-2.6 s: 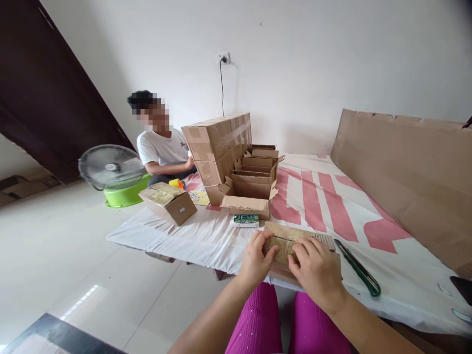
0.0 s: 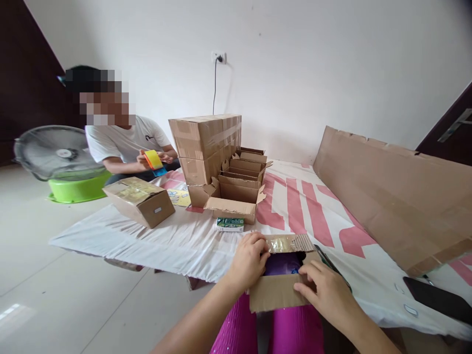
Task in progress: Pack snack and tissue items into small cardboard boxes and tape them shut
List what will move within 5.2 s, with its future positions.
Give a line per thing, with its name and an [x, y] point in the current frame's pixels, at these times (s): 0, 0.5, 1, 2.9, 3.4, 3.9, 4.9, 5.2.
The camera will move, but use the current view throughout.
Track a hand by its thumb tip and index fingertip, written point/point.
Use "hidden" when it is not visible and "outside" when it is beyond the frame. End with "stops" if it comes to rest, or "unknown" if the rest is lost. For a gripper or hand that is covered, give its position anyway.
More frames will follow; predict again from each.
small brown cardboard box: [284, 269] [282, 266] [282, 267] [285, 264] [286, 261] [285, 262] [282, 258] [257, 248]
purple tissue pack: [282, 265] [282, 265] [282, 265] [282, 265] [282, 265] [282, 265] [278, 256] [319, 235]
left hand: [266, 253]/[269, 251] [263, 251]/[263, 252] [262, 253]/[263, 253] [260, 234]/[258, 229] [248, 235]/[244, 236] [265, 254]/[264, 244] [264, 294]/[232, 248] [231, 274]/[215, 229]
right hand: [301, 281]/[300, 278] [284, 253]/[277, 241] [281, 247]/[279, 248] unknown

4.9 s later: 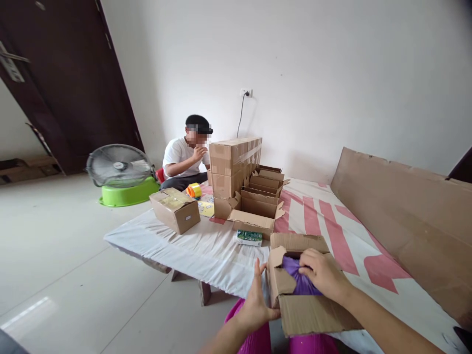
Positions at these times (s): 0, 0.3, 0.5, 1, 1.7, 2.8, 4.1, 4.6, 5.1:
small brown cardboard box: [302, 278] [278, 264] [242, 245] [237, 244] [237, 244] hidden [261, 202] stops
purple tissue pack: [299, 274] [342, 255] [361, 275] [320, 303] [323, 210] [306, 280] [304, 281] [299, 289] [281, 264]
left hand: [284, 315]/[253, 261] [253, 287]/[238, 240] [223, 261]/[216, 232] [283, 312]/[283, 295] [317, 217]/[307, 203] unknown
right hand: [302, 264]/[302, 273] [362, 249]/[356, 250] [381, 266]/[374, 266] [325, 296]/[327, 286] [335, 220]/[337, 211] [312, 284]/[317, 276] [311, 285]/[316, 274] [308, 291]/[306, 281] [305, 290]/[307, 275]

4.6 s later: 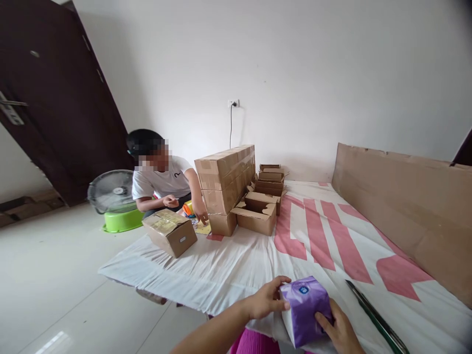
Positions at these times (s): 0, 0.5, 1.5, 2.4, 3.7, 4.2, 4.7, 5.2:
purple tissue pack: [306, 309] [285, 280] [246, 229] stops
small cardboard box with yellowish tape: [170, 232] [170, 232] [173, 232] [184, 241] [319, 288] [316, 286] stops
left hand: [288, 311]/[290, 282] [274, 286]/[275, 253] [188, 229]/[182, 221] [196, 240]/[196, 242] [283, 315]/[282, 300] [275, 283]/[278, 268] [267, 280]/[269, 276] [310, 346]/[308, 339]

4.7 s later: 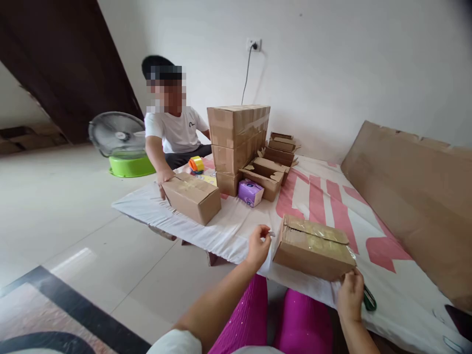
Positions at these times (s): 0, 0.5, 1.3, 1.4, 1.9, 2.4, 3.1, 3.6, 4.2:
green utility knife: [367, 296] [367, 296] [367, 296] [367, 296] [351, 268] [319, 228] [370, 257] [358, 270] hidden
left hand: [268, 237]/[270, 234] [299, 288]/[298, 283] [284, 264]/[286, 261] [283, 254]/[283, 246] [282, 245]/[284, 236] [281, 246]/[284, 237] [281, 247]/[283, 237] [284, 240]/[282, 222] [292, 228]/[289, 223]
right hand: [351, 277]/[350, 267] [329, 289]/[326, 293] [437, 313]/[439, 315] [404, 294]/[402, 291] [349, 271]/[352, 268] [327, 235]/[316, 220] [398, 269]/[369, 251] [364, 280]/[358, 264] [326, 244]/[322, 235]

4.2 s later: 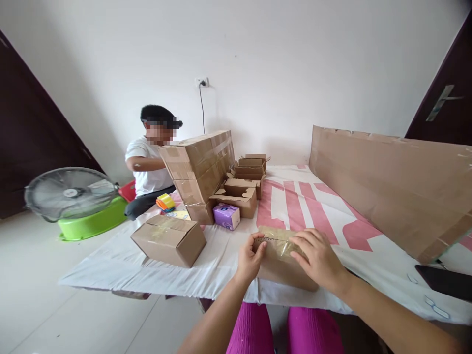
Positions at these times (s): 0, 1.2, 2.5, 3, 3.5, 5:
left hand: [265, 242]/[263, 237] [265, 243]/[265, 238] [259, 256]/[263, 262] [261, 258]/[263, 263] [257, 238]/[258, 238] [269, 245]/[272, 229]
right hand: [295, 247]/[290, 240] [300, 260]/[295, 265] unknown

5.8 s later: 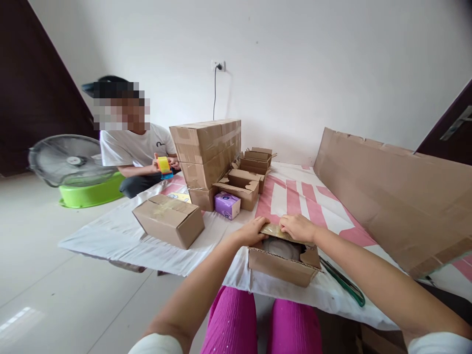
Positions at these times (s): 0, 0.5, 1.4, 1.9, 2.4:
small cardboard box with yellowish tape: [283, 256] [283, 256] [284, 257] [291, 264] [291, 264]
left hand: [266, 238]/[271, 226] [265, 234]/[271, 226] [263, 233]/[270, 227] [268, 241]/[278, 234] [270, 239]/[279, 234]
right hand: [283, 229]/[282, 230] [279, 229]/[278, 230] [284, 232]/[282, 233] [274, 212]/[269, 214] [292, 242]/[288, 246]

